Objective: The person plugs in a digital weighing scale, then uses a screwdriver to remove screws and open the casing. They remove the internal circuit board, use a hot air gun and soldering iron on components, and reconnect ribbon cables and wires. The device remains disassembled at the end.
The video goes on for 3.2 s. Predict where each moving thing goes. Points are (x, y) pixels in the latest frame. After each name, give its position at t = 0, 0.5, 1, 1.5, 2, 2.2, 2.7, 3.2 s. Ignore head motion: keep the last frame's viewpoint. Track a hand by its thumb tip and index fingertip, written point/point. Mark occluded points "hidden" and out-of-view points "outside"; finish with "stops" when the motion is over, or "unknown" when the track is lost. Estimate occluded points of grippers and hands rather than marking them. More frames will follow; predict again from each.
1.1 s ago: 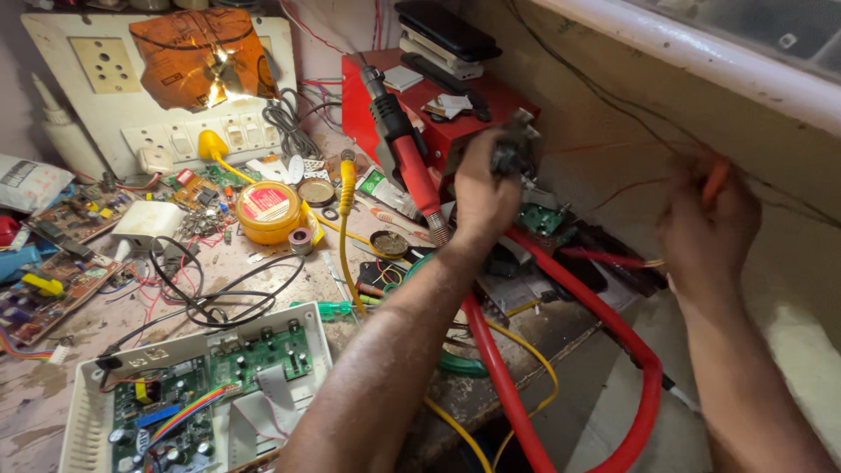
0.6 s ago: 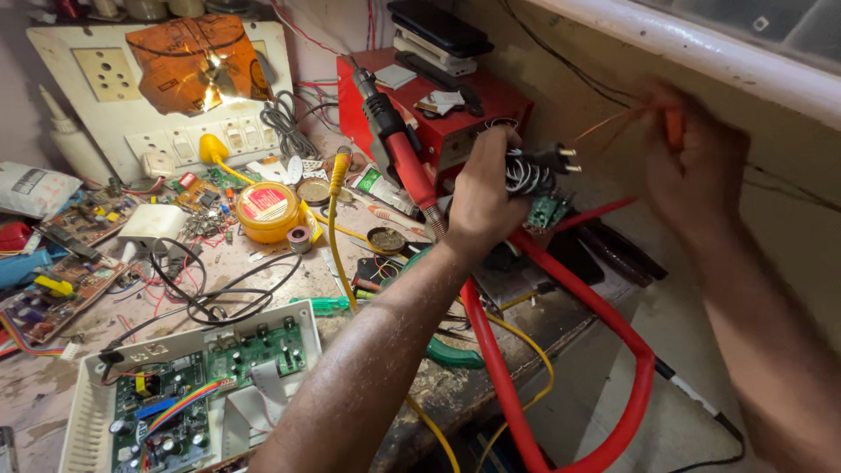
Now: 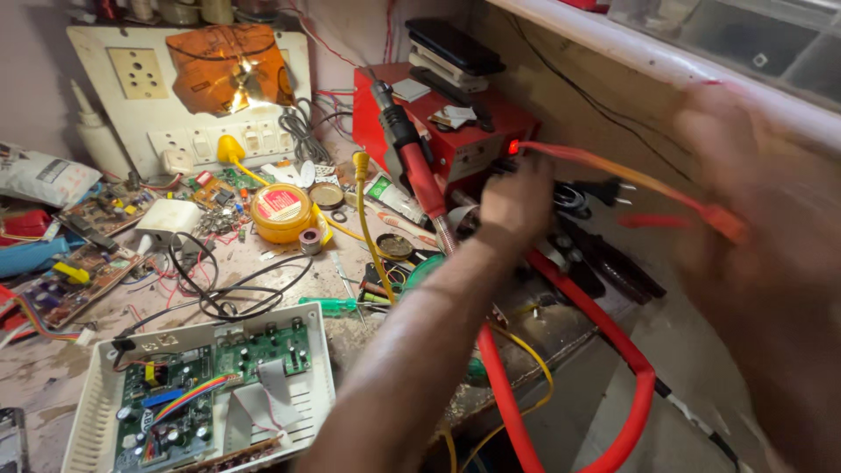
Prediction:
red test probe with red-orange lead: (654, 221) (680, 368) (466, 336) outside outside outside outside outside
coiled black power cord with plug: (576, 197) (582, 232) hidden hidden hidden hidden hidden hidden
left hand: (553, 206)/(550, 159) (596, 208)/(589, 182) (491, 268)/(533, 212) outside outside outside outside/(5, 265) (11, 248)/(47, 249)
right hand: (694, 174)/(682, 141) (729, 269)/(710, 240) (523, 184)/(502, 159) (349, 190)/(349, 173) (219, 225)/(217, 223) (120, 229)/(144, 223) (153, 264)/(187, 229) (163, 256)/(158, 215)

